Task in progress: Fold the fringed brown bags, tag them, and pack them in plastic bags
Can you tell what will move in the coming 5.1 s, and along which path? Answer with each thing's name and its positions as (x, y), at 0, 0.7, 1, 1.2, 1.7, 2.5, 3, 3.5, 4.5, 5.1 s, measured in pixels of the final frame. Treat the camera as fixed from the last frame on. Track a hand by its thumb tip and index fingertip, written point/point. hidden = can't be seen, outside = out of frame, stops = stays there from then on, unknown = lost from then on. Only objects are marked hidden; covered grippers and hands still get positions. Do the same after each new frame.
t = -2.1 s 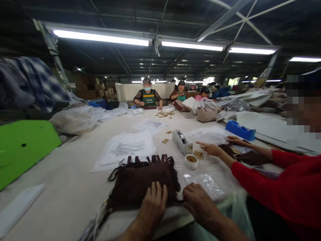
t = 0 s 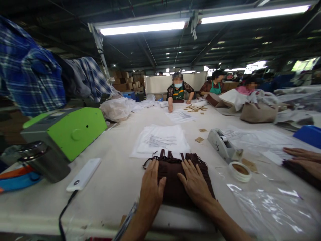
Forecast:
brown fringed bag: (178, 181) (174, 178) (172, 177) (180, 182) (176, 182) (175, 182) (179, 176) (183, 182) (180, 185) (178, 181)
right hand: (180, 175)/(183, 163) (177, 173)/(181, 161) (176, 174)/(180, 162) (179, 176)/(182, 165) (186, 176)/(185, 164) (182, 164)/(174, 156) (179, 150)/(178, 148) (167, 163)/(163, 162) (199, 163)/(207, 171) (192, 161)/(189, 166)

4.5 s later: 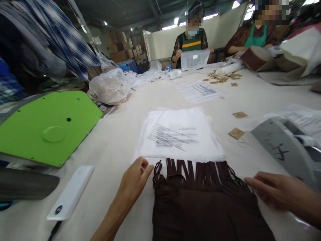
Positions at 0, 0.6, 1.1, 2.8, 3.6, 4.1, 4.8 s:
brown fringed bag: (206, 211) (205, 210) (200, 209) (211, 238) outside outside outside
left hand: (155, 165)/(150, 167) (161, 171)/(164, 173) (155, 164)/(155, 157) (165, 218)/(173, 207) (179, 184)/(184, 179) (143, 220)/(159, 199) (140, 239)/(150, 212)
right hand: (242, 181)/(260, 198) (237, 191)/(225, 189) (226, 189)/(213, 186) (245, 226)/(235, 216) (183, 192)/(186, 179) outside outside/(168, 233)

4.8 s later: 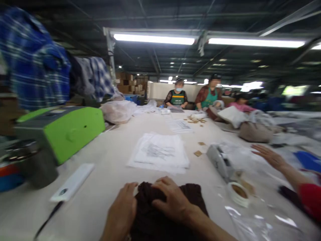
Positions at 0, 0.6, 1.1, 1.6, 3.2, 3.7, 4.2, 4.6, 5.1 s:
brown fringed bag: (168, 213) (172, 199) (174, 217) (176, 222) (168, 208) stops
right hand: (154, 205)/(152, 192) (147, 205)/(147, 205) (156, 206)/(150, 200) (188, 188)/(183, 183) outside unknown

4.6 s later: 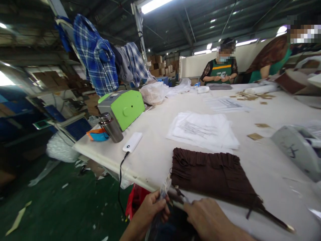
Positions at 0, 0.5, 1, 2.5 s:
left hand: (167, 200)/(168, 199) (169, 208)/(170, 202) (167, 198)/(166, 197) (184, 192)/(188, 185)
right hand: (192, 212)/(189, 213) (197, 196)/(196, 201) (174, 227)/(168, 202) (224, 190)/(217, 186)

